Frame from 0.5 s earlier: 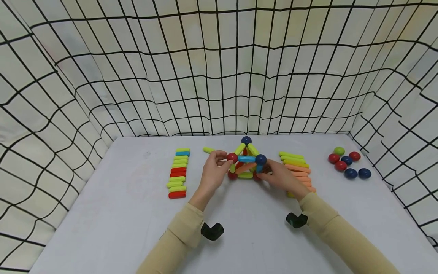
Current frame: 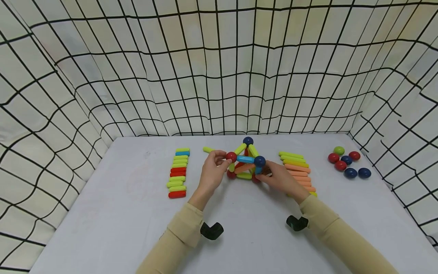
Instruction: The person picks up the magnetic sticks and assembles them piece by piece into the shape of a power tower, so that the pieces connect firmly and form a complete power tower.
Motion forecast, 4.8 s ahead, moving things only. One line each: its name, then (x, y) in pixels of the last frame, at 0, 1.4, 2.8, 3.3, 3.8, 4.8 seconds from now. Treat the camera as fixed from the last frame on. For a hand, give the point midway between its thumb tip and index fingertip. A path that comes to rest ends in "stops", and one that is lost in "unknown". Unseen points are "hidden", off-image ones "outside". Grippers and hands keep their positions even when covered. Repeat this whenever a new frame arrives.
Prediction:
short lime magnetic stick: (209, 151) (228, 149) (231, 137) stops
short red magnetic stick: (177, 194) (177, 194) (177, 194) (179, 194) (181, 194) (227, 156)
left hand: (220, 156) (220, 149) (222, 158) (195, 180) (174, 195) (219, 153)
right hand: (247, 173) (248, 172) (243, 181) (252, 159) (248, 162) (243, 168)

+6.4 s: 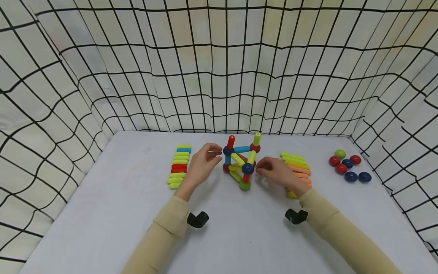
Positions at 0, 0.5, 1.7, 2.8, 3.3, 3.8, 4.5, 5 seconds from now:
short lime magnetic stick: (257, 139) (257, 139) (257, 139) (257, 139) (257, 139) (257, 139) (242, 133) (242, 133)
short red magnetic stick: (231, 142) (231, 142) (231, 142) (231, 142) (231, 142) (231, 142) (235, 152) (236, 153)
short lime magnetic stick: (174, 186) (182, 181) (207, 175) (251, 158) (252, 158) (252, 158) (262, 146) (264, 147)
left hand: (213, 154) (181, 180) (200, 177) (242, 158) (238, 156) (218, 147) (228, 157) (229, 158)
right hand: (247, 170) (247, 156) (245, 159) (245, 158) (247, 163) (244, 175) (274, 156) unknown

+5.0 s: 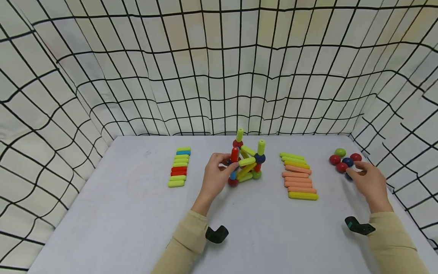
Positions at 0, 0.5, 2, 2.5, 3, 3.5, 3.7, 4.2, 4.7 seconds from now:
magnetic stick-and-ball tower frame: (245, 164) (245, 164) (251, 167) (251, 167) (253, 174) (254, 172) (251, 164) (253, 161) (253, 161)
short lime magnetic stick: (240, 135) (239, 135) (239, 142) (240, 143) (239, 156) (241, 158) (238, 155) (244, 156) (246, 158)
short red magnetic stick: (235, 155) (235, 154) (251, 163) (251, 163) (266, 171) (271, 163) (266, 151) (267, 149) (269, 147)
short lime magnetic stick: (261, 148) (261, 147) (266, 147) (267, 147) (264, 148) (258, 143) (246, 137) (242, 137) (242, 139)
dark blue magnetic ball: (350, 175) (351, 176) (269, 134) (270, 134) (266, 136) (259, 131) (247, 125) (243, 125) (242, 127)
dark blue magnetic ball: (364, 175) (364, 175) (364, 175) (364, 175) (367, 174) (322, 151) (299, 145) (270, 139) (269, 135)
left hand: (228, 160) (228, 161) (234, 167) (228, 151) (234, 166) (237, 167) (235, 163) (241, 164) (242, 167)

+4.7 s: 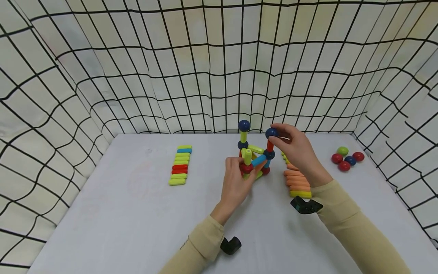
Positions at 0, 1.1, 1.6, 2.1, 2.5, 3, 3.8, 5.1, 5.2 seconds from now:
short lime magnetic stick: (248, 157) (254, 159) (264, 166) (269, 159) (268, 158) (269, 160) (269, 160) (266, 161) (265, 162)
short red magnetic stick: (270, 145) (272, 142) (268, 142) (255, 139) stops
short lime magnetic stick: (244, 137) (243, 139) (241, 151) (238, 156) (238, 156) (238, 155) (238, 156) (235, 154) (235, 154)
dark blue magnetic ball: (244, 126) (244, 127) (242, 139) (239, 144) (239, 144) (240, 144) (239, 144) stops
dark blue magnetic ball: (272, 134) (275, 129) (270, 131) (257, 126) stops
red magnetic ball: (344, 166) (344, 166) (342, 167) (316, 157) (285, 145) (273, 148) (272, 149) (267, 150) (267, 150)
long yellow magnetic stick: (301, 194) (301, 194) (301, 194) (301, 194) (301, 194) (301, 194) (301, 194) (280, 155) (272, 149)
left hand: (243, 166) (231, 145) (235, 157) (233, 161) (232, 161) (233, 159) (231, 159) stops
right hand: (263, 132) (297, 140) (336, 159) unknown

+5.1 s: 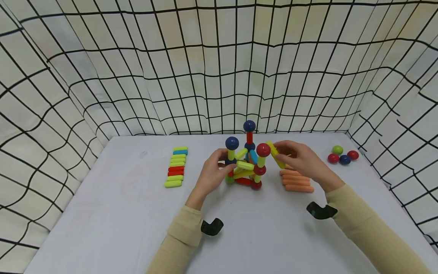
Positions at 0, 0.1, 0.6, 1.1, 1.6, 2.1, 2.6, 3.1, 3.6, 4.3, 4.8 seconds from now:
short lime magnetic stick: (261, 161) (261, 162) (261, 162) (262, 161) (263, 160) (256, 139) stops
short red magnetic stick: (249, 138) (249, 138) (249, 139) (248, 139) (248, 138) (234, 153) stops
short lime magnetic stick: (231, 155) (231, 154) (231, 154) (232, 155) (233, 156) (264, 161) stops
dark blue magnetic ball: (232, 143) (232, 143) (232, 143) (233, 143) (234, 144) (267, 149) stops
dark blue magnetic ball: (249, 126) (249, 126) (250, 127) (250, 127) (250, 126) (236, 142) stops
red magnetic ball: (263, 150) (263, 150) (263, 150) (264, 149) (265, 148) (258, 127) stops
long yellow magnetic stick: (276, 155) (268, 149) (256, 144) (255, 147) (255, 146) (248, 145) stops
long orange magnetic stick: (299, 188) (299, 188) (299, 188) (299, 188) (299, 188) (299, 188) (299, 188) (299, 190) (284, 159) (265, 145) (261, 145)
right hand: (265, 154) (259, 148) (249, 144) (249, 147) (254, 168) (255, 147) (283, 172) (290, 190) (275, 158) (258, 145) (255, 146)

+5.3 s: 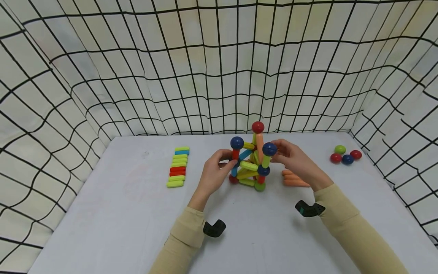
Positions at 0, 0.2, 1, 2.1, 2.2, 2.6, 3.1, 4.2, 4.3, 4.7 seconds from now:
short lime magnetic stick: (255, 139) (255, 140) (233, 151) (234, 158) (234, 158) (234, 158) (234, 158) (231, 151) (231, 148) (238, 144)
short red magnetic stick: (235, 155) (237, 156) (262, 165) (266, 165) (266, 165) (266, 164) (266, 165) (258, 165) (255, 165) (252, 167)
short lime magnetic stick: (266, 161) (267, 161) (258, 141) (255, 142) (255, 142) (255, 142) (253, 141) hidden hidden (268, 148)
dark blue magnetic ball: (270, 149) (271, 149) (260, 130) (255, 130) (255, 130) (255, 130) (253, 129) (258, 130) (260, 131) (269, 136)
dark blue magnetic ball: (237, 143) (239, 144) (265, 153) (269, 152) (269, 152) (269, 152) (269, 152) (261, 152) (257, 153) (253, 156)
red magnetic ball: (258, 127) (258, 127) (234, 141) (234, 146) (234, 146) (235, 146) (235, 146) (232, 139) (231, 137) (238, 132)
long yellow magnetic stick: (249, 145) (250, 146) (247, 157) (250, 159) (250, 159) (251, 159) (251, 159) (244, 156) stops
long orange magnetic stick: (260, 147) (261, 147) (247, 146) (247, 149) (247, 149) (247, 149) (247, 149) (245, 144) (245, 144) (250, 143)
long orange magnetic stick: (296, 183) (296, 183) (296, 183) (296, 187) (296, 185) (280, 158) (259, 143) (257, 141) (258, 143) (263, 148)
left hand: (227, 157) (230, 159) (225, 159) (228, 161) (229, 161) (229, 161) (229, 161) (223, 158) (221, 156) (216, 162)
right hand: (258, 153) (258, 166) (263, 151) (288, 187) (287, 184) (271, 156) (256, 149) (253, 155) stops

